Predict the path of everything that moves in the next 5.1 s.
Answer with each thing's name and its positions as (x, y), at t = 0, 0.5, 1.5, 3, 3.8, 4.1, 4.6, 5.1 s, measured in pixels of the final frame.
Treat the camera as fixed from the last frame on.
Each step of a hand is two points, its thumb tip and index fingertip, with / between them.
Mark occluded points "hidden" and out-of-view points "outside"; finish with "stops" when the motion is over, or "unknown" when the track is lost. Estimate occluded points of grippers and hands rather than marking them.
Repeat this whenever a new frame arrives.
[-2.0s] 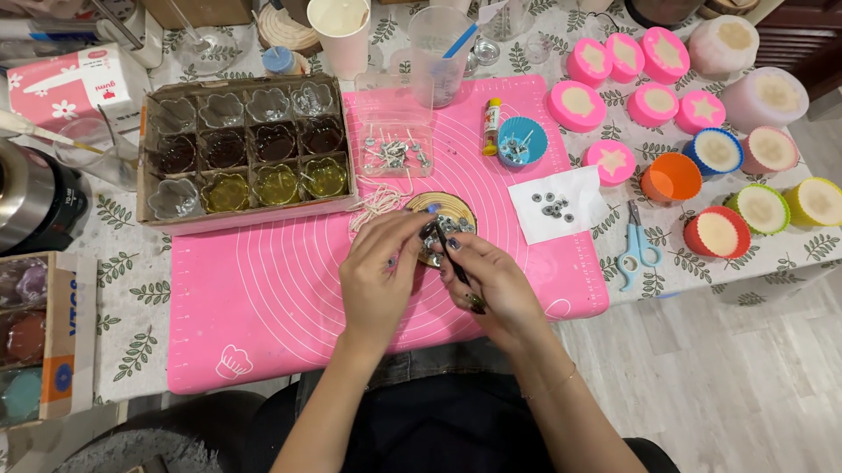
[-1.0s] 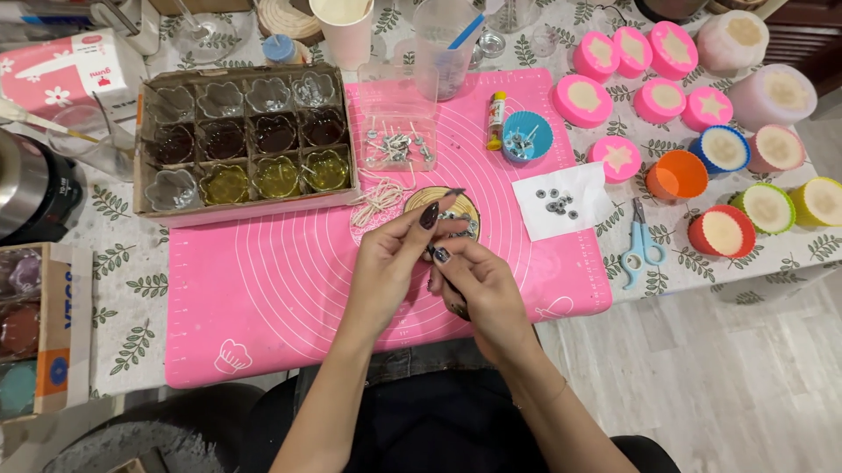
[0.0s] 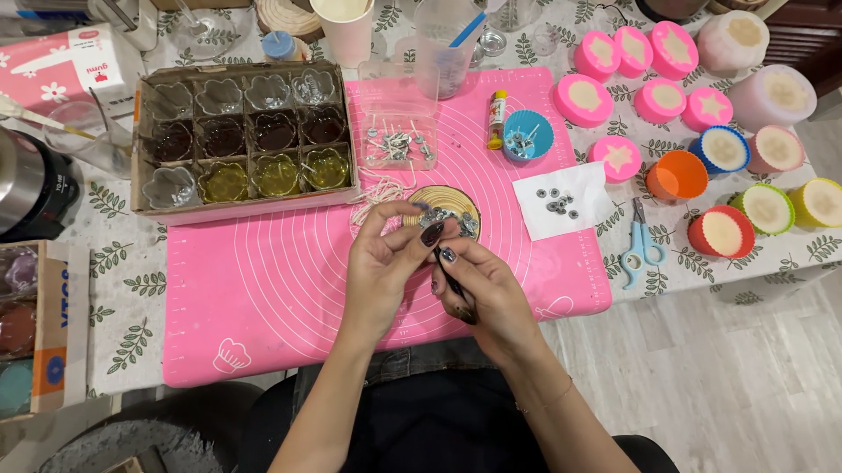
black tweezers: (451, 280) (452, 282) (470, 256) (457, 239) (456, 260) (480, 240) (517, 248) (501, 258)
left hand: (426, 235)/(426, 209) (431, 237)/(444, 211) (375, 272)/(379, 249) (414, 235)/(418, 220) (415, 245)/(432, 233) (411, 243)/(427, 226) (415, 244)/(426, 220) (416, 245)/(427, 219)
right hand: (451, 256)/(437, 259) (452, 259)/(439, 263) (472, 262)/(465, 256) (459, 256)/(455, 236) (446, 259)/(446, 231) (479, 262)/(480, 219) (492, 252)/(478, 230) (474, 262)/(476, 241)

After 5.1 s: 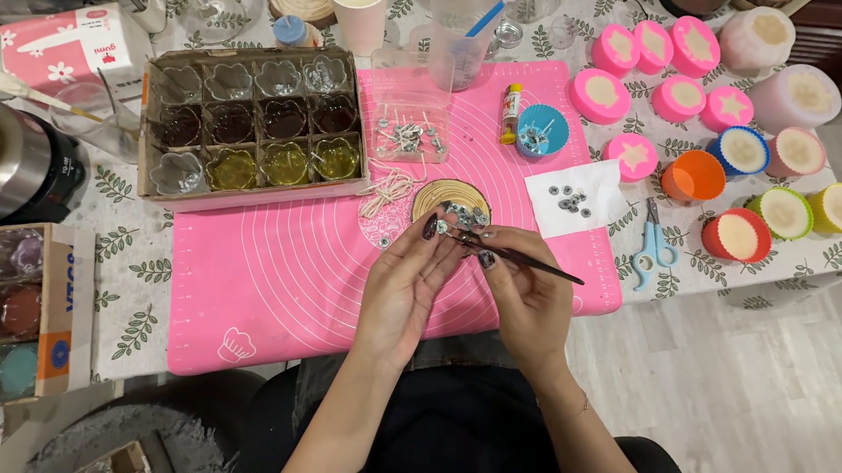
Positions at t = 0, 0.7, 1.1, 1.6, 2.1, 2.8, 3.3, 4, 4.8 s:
black tweezers: (517, 256) (532, 250) (574, 250) (632, 247) (653, 243) (636, 237) (622, 242) (646, 239) (627, 241)
small metal wick tab: (441, 227) (446, 232) (467, 236) (552, 211) (589, 203) hidden hidden hidden hidden
left hand: (428, 240)/(440, 213) (433, 241)/(447, 221) (453, 246)/(467, 227) (536, 220)/(548, 206) (574, 206)/(577, 198) (551, 199)/(557, 191) (581, 216)/(578, 184) (572, 214)/(568, 179) (532, 209)/(524, 180)
right hand: (489, 259)/(491, 238) (505, 253)/(502, 238) (551, 252)/(548, 236) (603, 245)/(605, 228) (628, 237)/(627, 227) (615, 238)/(614, 223) (600, 244)/(599, 225) (624, 245)/(622, 229) (597, 237)/(596, 221)

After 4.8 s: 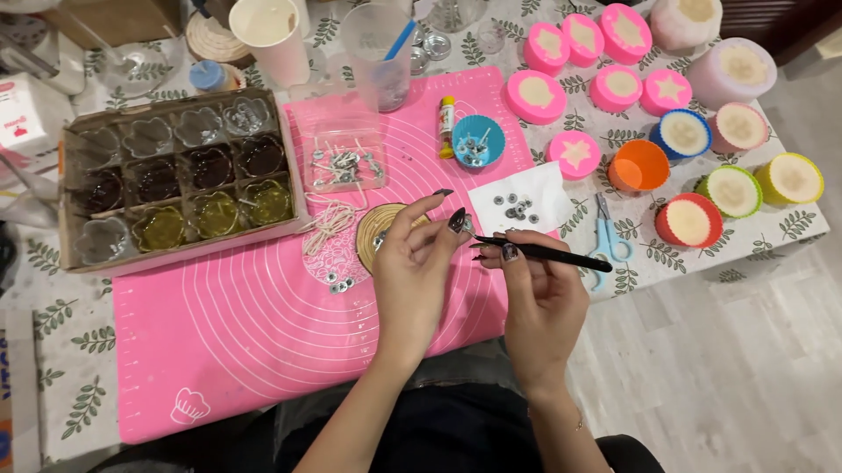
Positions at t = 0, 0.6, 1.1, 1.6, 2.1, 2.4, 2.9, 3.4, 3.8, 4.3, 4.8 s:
black tweezers: (542, 252) (517, 238) (506, 237) (495, 236) (466, 247) (454, 253) (482, 248) (445, 261) (448, 253) (439, 256) (434, 247)
small metal wick tab: (467, 225) (466, 232) (465, 241) (442, 242) (405, 257) (402, 259) (392, 260) (381, 262) hidden hidden hidden
left hand: (449, 230)/(441, 200) (439, 236)/(423, 199) (469, 268)/(415, 170) (452, 256)/(427, 192) (440, 249)/(435, 187) (431, 252)/(422, 190) (411, 253)/(405, 214) (344, 234)/(417, 213) (375, 251)/(380, 224) (325, 282)/(325, 248) outside
right hand: (513, 252)/(511, 235) (501, 242)/(493, 226) (493, 242)/(475, 228) (488, 245)/(479, 229) (458, 255)/(446, 242) (453, 261)/(443, 247) (472, 254)/(466, 238) (438, 270)/(431, 253) (432, 262)/(426, 246) (425, 265)/(417, 248) (422, 253)/(418, 234)

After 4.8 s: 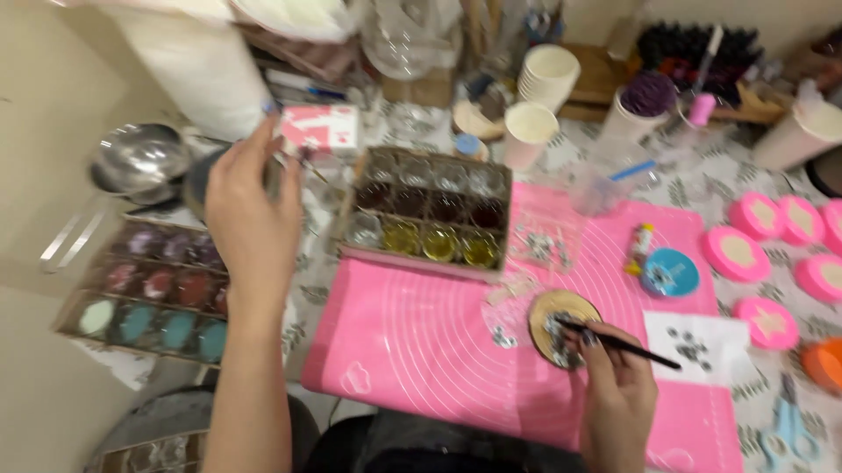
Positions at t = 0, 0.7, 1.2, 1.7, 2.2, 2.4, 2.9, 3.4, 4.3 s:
black tweezers: (618, 343) (614, 272) (606, 283) (639, 311) (616, 376) (613, 375) (604, 373) stops
pink and white tissue pack: (320, 130) (316, 131) (292, 106) (362, 289) (440, 355) (430, 356) (424, 350) stops
left hand: (300, 164)/(275, 121) (305, 141)/(306, 124) (296, 118)/(297, 97) (352, 297)/(368, 281) (437, 395)/(446, 328) (430, 393)/(436, 333) (433, 391)/(426, 356) (435, 390)/(405, 334) (430, 384)/(402, 299)
right hand: (592, 343)/(591, 326) (585, 273)/(585, 258) (577, 289)/(577, 268) (618, 308)/(602, 299) (608, 375)/(613, 345) (572, 374)/(570, 341) (446, 363)/(443, 338) (448, 366)/(451, 359) (452, 343)/(451, 334)

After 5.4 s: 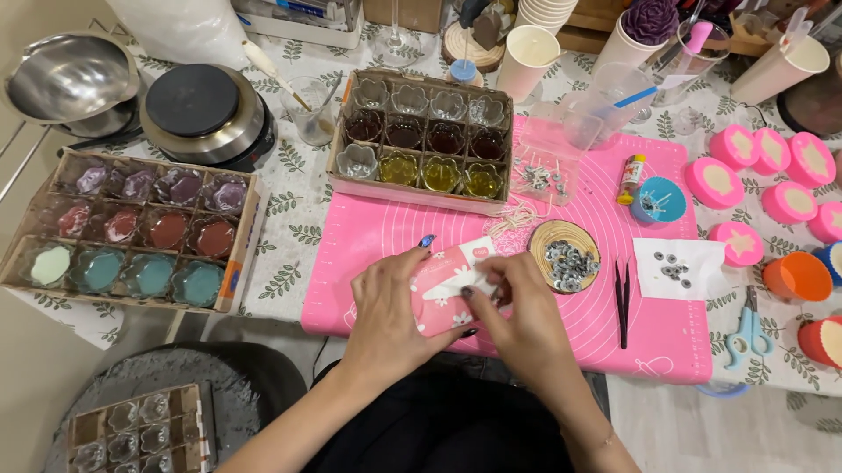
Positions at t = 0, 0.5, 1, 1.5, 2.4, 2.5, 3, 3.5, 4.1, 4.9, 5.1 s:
pink and white tissue pack: (454, 286) (432, 266) (429, 261) (433, 261) (447, 262) (445, 260) (450, 262) (448, 262) (446, 265) (439, 267) (439, 268)
white tissue sheet: hidden hidden hidden hidden (456, 249) (456, 250) (461, 238) (457, 238) (468, 237) (452, 251) (441, 250)
left hand: (462, 330)/(417, 245) (439, 312)/(405, 213) (440, 302)/(413, 211) (443, 303)/(413, 202) (444, 303)/(433, 215) (444, 303)/(434, 214) (445, 303)/(434, 215) (444, 304)/(435, 216) (448, 304)/(434, 214) (453, 304)/(423, 207) (453, 303)/(422, 206)
right hand: (470, 295)/(473, 279) (453, 263)/(448, 243) (446, 261)/(448, 251) (451, 266)/(448, 254) (480, 257)/(482, 229) (484, 263)/(487, 241) (496, 247)/(501, 228) (466, 256)/(465, 237) (457, 245)/(452, 239) (452, 260)/(446, 253) (446, 254)/(449, 235)

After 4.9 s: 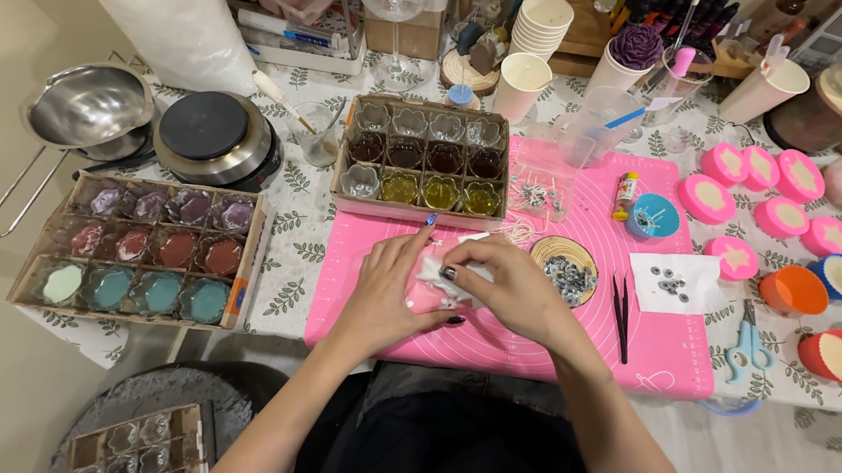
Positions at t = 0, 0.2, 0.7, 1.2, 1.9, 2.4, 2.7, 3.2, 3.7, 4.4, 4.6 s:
pink and white tissue pack: (442, 282) (441, 283) (448, 283) (456, 286) (451, 290) (451, 289) (458, 288) (457, 291) (459, 294) (451, 310) (425, 235)
white tissue sheet: (454, 267) (444, 266) (458, 261) (465, 237) (460, 237) (463, 229) (486, 233) (453, 202) (450, 245) (553, 302) (606, 263)
left hand: (455, 319)/(426, 225) (456, 318)/(425, 224) (449, 315)/(437, 251) (448, 315)/(438, 255) (417, 275)/(428, 257) (442, 267)/(434, 259) (444, 272)/(433, 261) (445, 276)/(435, 261) (446, 288)/(445, 266) (449, 343)/(418, 257) (403, 275)/(392, 193)
right hand: (454, 275)/(448, 269) (448, 269)/(451, 252) (482, 281)/(472, 247) (500, 216)/(486, 212) (507, 274)/(486, 241) (485, 264)/(471, 235) (529, 188)/(522, 174) (488, 224)/(483, 138) (453, 230)/(446, 225) (556, 258)/(549, 268) (652, 237)/(618, 206)

